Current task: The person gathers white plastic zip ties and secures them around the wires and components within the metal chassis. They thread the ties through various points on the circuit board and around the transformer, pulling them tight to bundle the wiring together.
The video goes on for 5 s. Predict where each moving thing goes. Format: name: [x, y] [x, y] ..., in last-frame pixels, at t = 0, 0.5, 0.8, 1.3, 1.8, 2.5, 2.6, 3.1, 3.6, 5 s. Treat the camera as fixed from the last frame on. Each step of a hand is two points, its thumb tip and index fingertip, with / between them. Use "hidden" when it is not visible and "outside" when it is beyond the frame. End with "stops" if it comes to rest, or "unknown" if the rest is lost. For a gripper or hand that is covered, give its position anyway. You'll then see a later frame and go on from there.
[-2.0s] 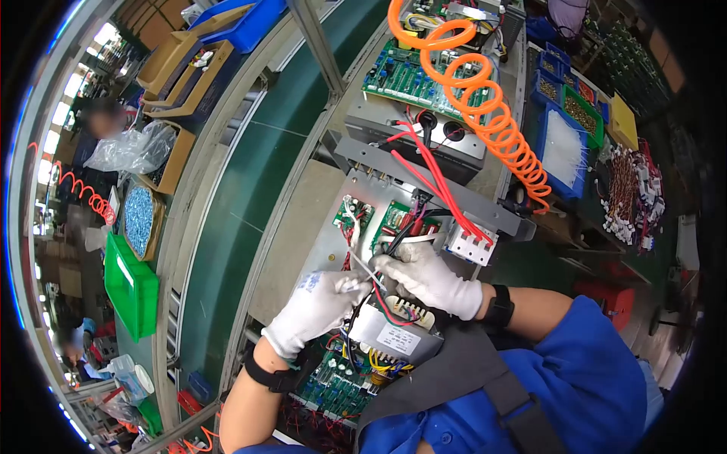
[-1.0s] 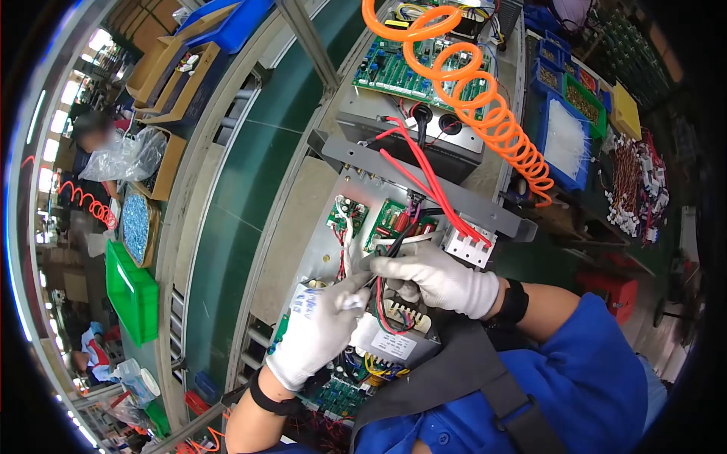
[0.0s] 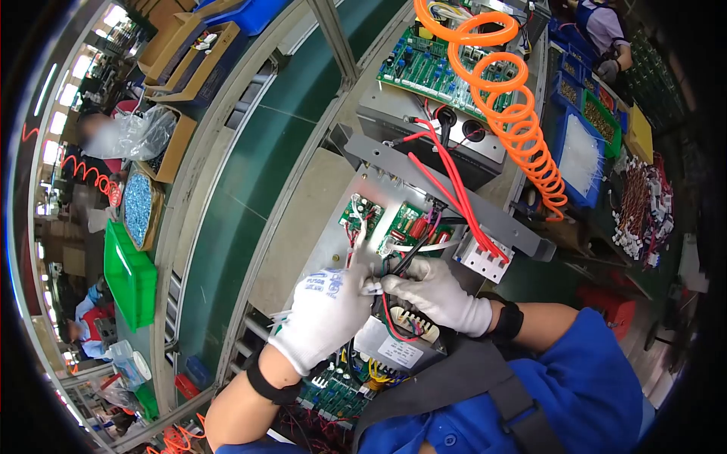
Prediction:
bunch of white zip ties: [370, 287] [364, 276] [369, 261] [377, 274] [376, 272] [392, 274] [394, 275] hidden hidden [344, 384]
white zip tie: [381, 281] [381, 279] [405, 272] [423, 279] [423, 278] [424, 292] [426, 292] [411, 288] hidden [419, 295]
left hand: [360, 285]/[363, 277] [370, 285]/[370, 270] [401, 270]/[400, 277] [410, 278]/[403, 287] [408, 279]/[400, 284] [420, 290]/[410, 286] [420, 288]/[408, 282] [408, 291]/[398, 280] [349, 361]/[345, 339] [340, 372]/[339, 360]
right hand: [381, 280]/[380, 284] [382, 282]/[390, 295] [395, 277]/[400, 292] [426, 284]/[412, 283] [431, 282]/[411, 282] [425, 300]/[425, 302] [431, 305]/[433, 308] [446, 304]/[426, 301] [369, 402]/[325, 389] [353, 307]/[333, 279]

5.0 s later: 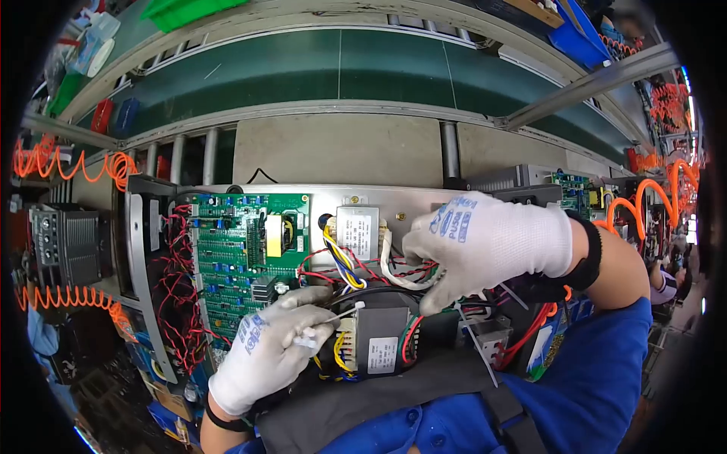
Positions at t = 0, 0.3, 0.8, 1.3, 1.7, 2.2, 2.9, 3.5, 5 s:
bunch of white zip ties: [307, 339] [277, 312] [295, 294] [303, 355] [325, 312] [350, 303] [333, 294] [334, 310] [366, 290]
white zip tie: [343, 314] [307, 266] [313, 261] [346, 309] [361, 285] [363, 285] [360, 284] [359, 289] [394, 277]
left hand: [318, 325]/[327, 312] [319, 296]/[323, 290] [276, 292]/[291, 277] [312, 325]/[318, 300] [340, 306]/[347, 285] [345, 307]/[335, 308] [342, 297]/[337, 288] [338, 307]/[339, 295] [386, 292]/[376, 234]
right hand: [428, 299]/[423, 251] [420, 304]/[411, 269] [409, 276]/[435, 251] [389, 297]/[423, 291] [389, 288]/[396, 282] [390, 285]/[407, 283] [395, 271]/[404, 280] [394, 269]/[405, 275] [414, 274]/[403, 272]

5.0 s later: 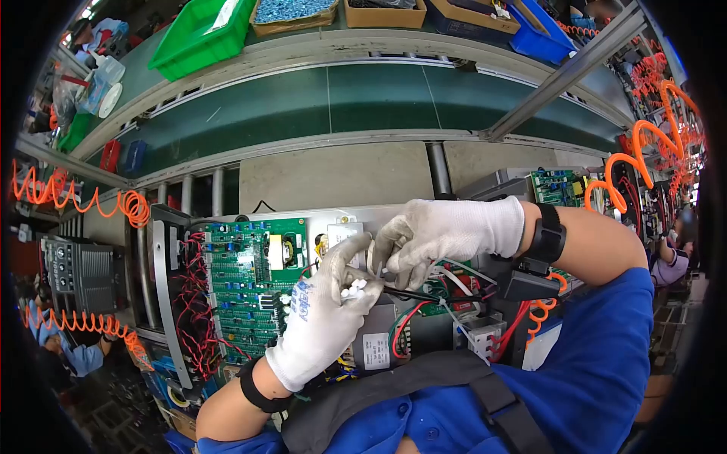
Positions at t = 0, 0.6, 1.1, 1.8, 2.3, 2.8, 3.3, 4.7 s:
bunch of white zip ties: [354, 289] [358, 291] [359, 281] [372, 287] [357, 272] [244, 291] [224, 378] [278, 304]
white zip tie: [375, 274] [379, 279] [388, 282] [389, 281] [375, 277] [401, 281] [336, 311] [336, 311]
left hand: [371, 289]/[358, 241] [377, 290]/[354, 229] [377, 290]/[373, 281] [371, 280]/[373, 270] [366, 272]/[365, 272] [289, 257]/[293, 236] [245, 357]/[240, 322] [293, 307]/[299, 303]
right hand: [390, 269]/[385, 271] [386, 275]/[383, 276] [419, 278]/[409, 266] [410, 283]/[417, 275] [395, 294]/[389, 290] [403, 271]/[418, 261] [448, 188]/[424, 148] [317, 294]/[316, 255]

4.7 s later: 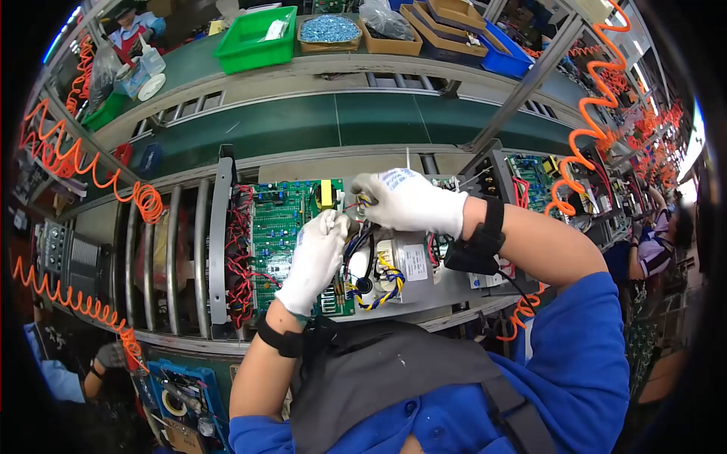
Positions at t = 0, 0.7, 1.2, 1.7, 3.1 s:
bunch of white zip ties: [332, 225] [320, 239] [345, 242] [344, 242] [338, 246]
white zip tie: [350, 209] [326, 218] [352, 237] [354, 244] [363, 248]
left hand: [347, 221]/[348, 227] [330, 234]/[336, 242] [335, 242]/[342, 235] [335, 239]/[333, 235] [363, 253]/[355, 260]
right hand: [367, 211]/[362, 188] [376, 251]/[376, 242] [372, 253]/[373, 233] [376, 250]/[374, 245] [374, 257]/[373, 247]

